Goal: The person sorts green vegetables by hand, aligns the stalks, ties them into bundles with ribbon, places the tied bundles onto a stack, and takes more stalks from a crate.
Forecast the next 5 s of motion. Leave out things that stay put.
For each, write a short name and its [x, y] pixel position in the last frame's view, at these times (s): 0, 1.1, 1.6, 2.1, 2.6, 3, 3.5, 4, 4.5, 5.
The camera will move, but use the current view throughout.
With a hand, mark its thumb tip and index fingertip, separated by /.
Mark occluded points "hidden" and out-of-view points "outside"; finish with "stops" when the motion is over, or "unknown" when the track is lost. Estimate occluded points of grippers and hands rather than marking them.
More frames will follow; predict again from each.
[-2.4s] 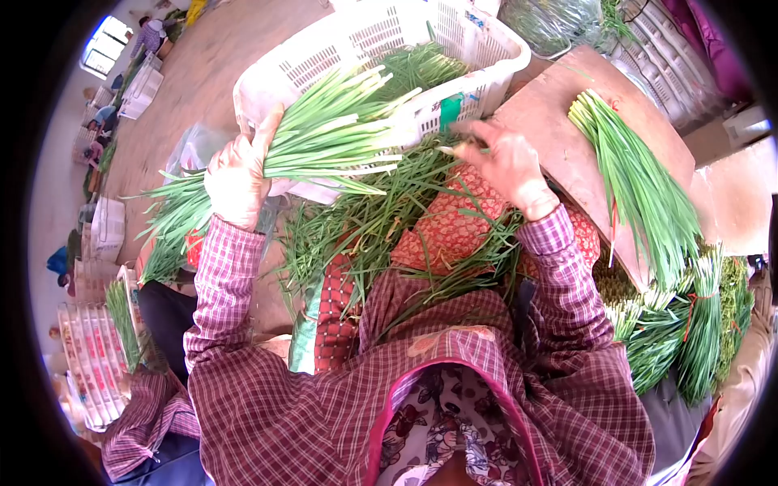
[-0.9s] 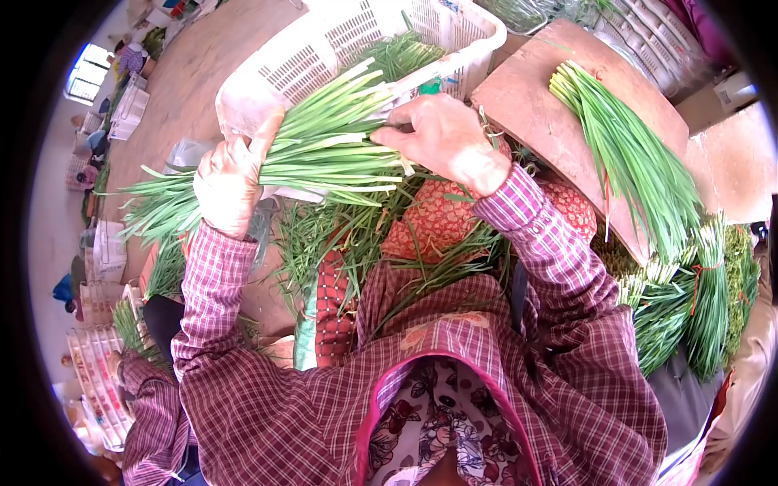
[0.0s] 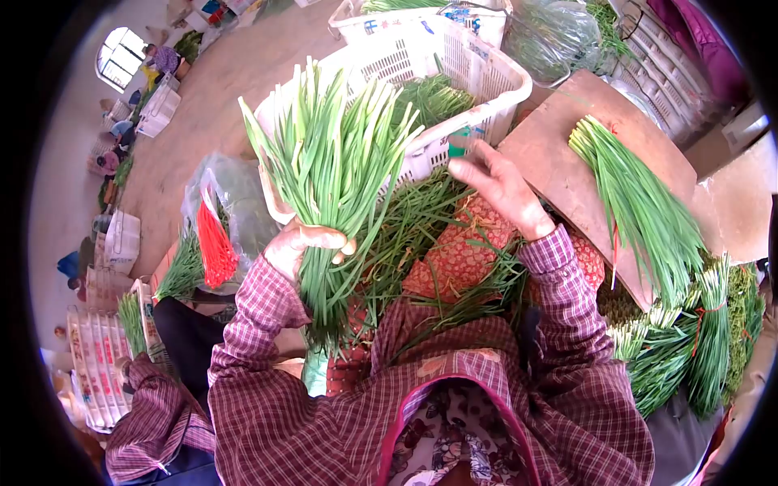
bunch of green chives: [328, 194] [336, 220] [330, 219] [366, 226] [368, 233] [367, 236] [364, 235] [369, 233] [365, 234] [430, 239]
left hand: [335, 243]/[347, 236] [340, 256]/[351, 241] [338, 258]/[349, 250] [357, 257]/[379, 235] [360, 248]/[376, 227] [358, 250]/[372, 231] [357, 250]/[370, 237] [353, 266]/[368, 228] [335, 252]/[359, 226] [312, 231]/[328, 212]
right hand: [450, 172]/[453, 148] [489, 94]/[494, 93] [414, 148]/[421, 131] [394, 135]/[398, 122] [380, 168]/[386, 155] [372, 175]/[377, 163] [371, 176]/[370, 168] [424, 124]/[411, 130] [389, 129]/[378, 130] [540, 58]/[530, 65]

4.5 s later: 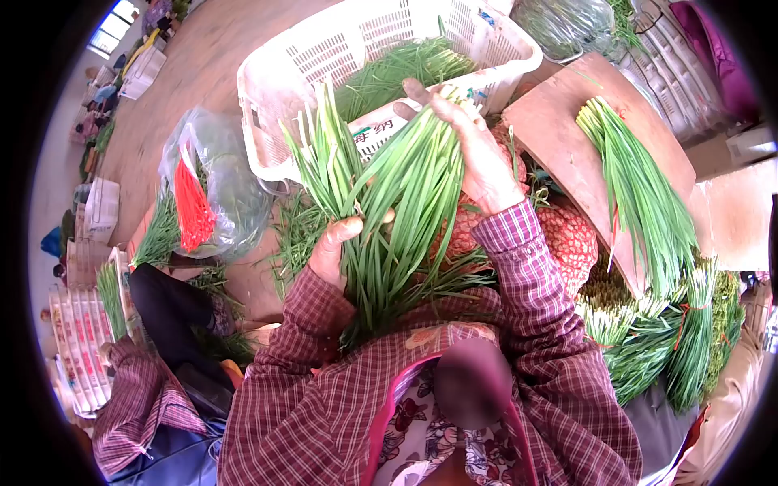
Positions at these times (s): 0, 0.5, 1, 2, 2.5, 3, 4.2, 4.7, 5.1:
bunch of green chives: [391, 207] [468, 220] [396, 174] [409, 201] [423, 192] [455, 159] [387, 146] [469, 70] [379, 156]
left hand: [357, 225]/[378, 195] [328, 200]/[342, 178] [375, 223]/[403, 192] [360, 202]/[383, 164] [373, 218]/[401, 192] [321, 192]/[330, 176] [317, 158]/[338, 128] [172, 161]/[163, 109] outside
right hand: [434, 98]/[413, 95] [604, 64]/[588, 64] [370, 80]/[362, 78] [376, 121]/[375, 115] [388, 99]/[386, 94] [584, 33]/[559, 25] [337, 37]/[338, 23] outside outside

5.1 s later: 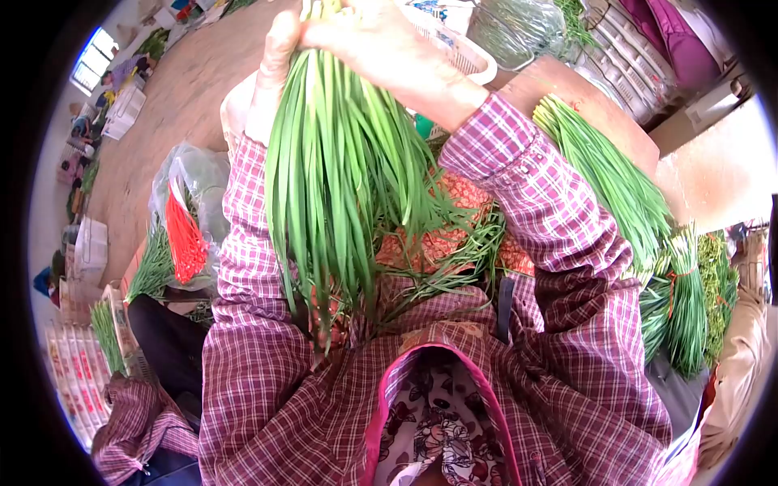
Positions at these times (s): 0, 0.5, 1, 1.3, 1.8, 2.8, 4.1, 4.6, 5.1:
bunch of green chives: [338, 152] [381, 192] [297, 159] [297, 158] [282, 163] [273, 141] [401, 227] [420, 225] [404, 225]
left hand: [283, 18]/outside [348, 97]/[365, 66] [212, 80]/[231, 43] [224, 72]/[234, 48] [245, 99]/[246, 72] [247, 90]/[241, 67] [513, 299]/[526, 292] [485, 311]/[482, 307] [511, 304]/[518, 299]
right hand: [302, 24]/[295, 25] [288, 84]/[307, 57] [358, 138]/[363, 131] [351, 135]/[358, 125] [479, 96]/[452, 95] [386, 155]/[398, 165] [414, 228]/[421, 220] [445, 177]/[445, 163] [430, 241]/[430, 226]

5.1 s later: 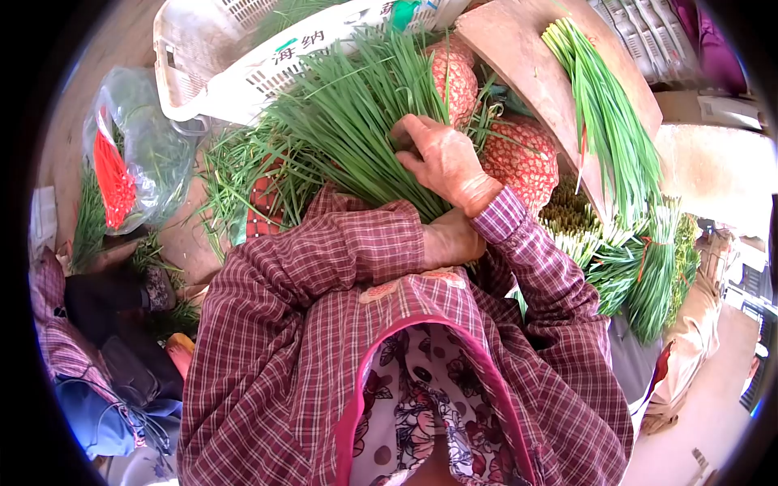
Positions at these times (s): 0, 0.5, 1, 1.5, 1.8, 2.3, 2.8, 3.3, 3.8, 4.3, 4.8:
bunch of green chives: [365, 131] [365, 132] [364, 125] [370, 130] [370, 130] [375, 134] [365, 130] [366, 131] [377, 131] [462, 63] hidden
left hand: [488, 239]/[496, 233] [469, 240]/[474, 232] [478, 243]/[486, 232] [468, 237]/[461, 232] [461, 244]/[455, 240] [466, 239]/[463, 233] [474, 243]/[473, 233] [468, 242]/[464, 233] [466, 242]/[457, 239] [517, 101]/[539, 76] unknown
right hand: [401, 156]/[403, 136] [404, 153]/[392, 135] [409, 156]/[389, 139] [417, 153]/[413, 143] [419, 155]/[416, 142] [428, 142]/[429, 133] [416, 165]/[406, 155] [417, 156]/[420, 150] [482, 113]/[455, 113] [500, 84]/[516, 49] unknown

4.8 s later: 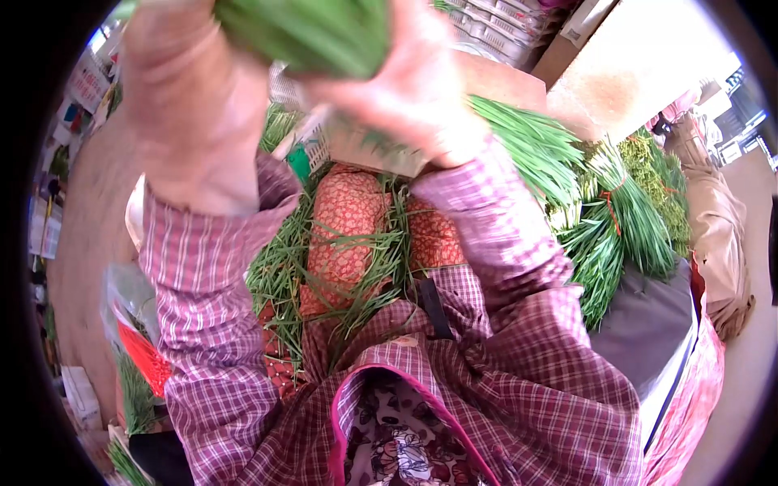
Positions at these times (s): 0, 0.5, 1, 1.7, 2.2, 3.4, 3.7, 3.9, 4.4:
bunch of green chives: [310, 30] [486, 83] [475, 108] [477, 106] [477, 101] [474, 107] [476, 105] [474, 107] [457, 114]
right hand: [294, 52]/outside [477, 101]/[479, 62] [435, 120]/[457, 74] [456, 99]/[467, 82] [458, 95]/[467, 81] [451, 106]/[469, 84] [442, 117]/[467, 82] [439, 132]/[459, 81] [455, 131]/[458, 75]

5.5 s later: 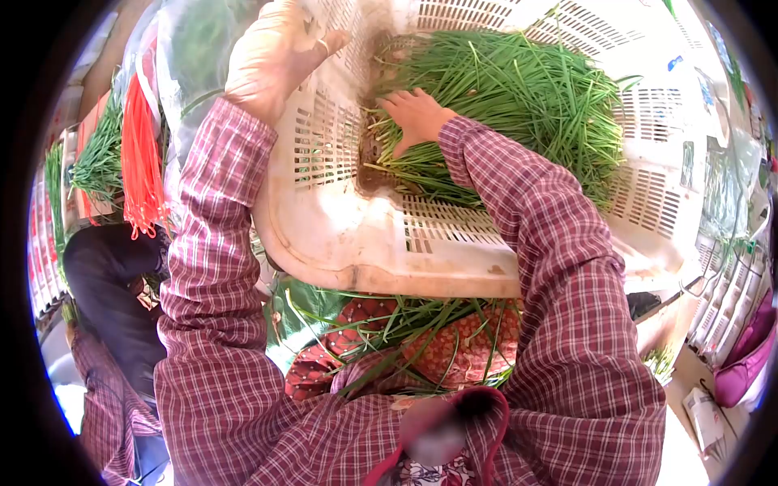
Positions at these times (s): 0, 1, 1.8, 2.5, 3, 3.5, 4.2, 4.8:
bunch of green chives: [456, 164] [453, 157] [461, 194] [459, 194] [470, 188] [499, 260] outside [445, 389]
left hand: [345, 36]/outside [340, 34]/outside [340, 28]/outside [354, 10]/outside [349, 26]/outside unknown
right hand: [395, 160]/[379, 99] [398, 151]/[389, 120] [426, 199]/[434, 183] [432, 208]/[431, 186] [432, 197]/[417, 173] unknown

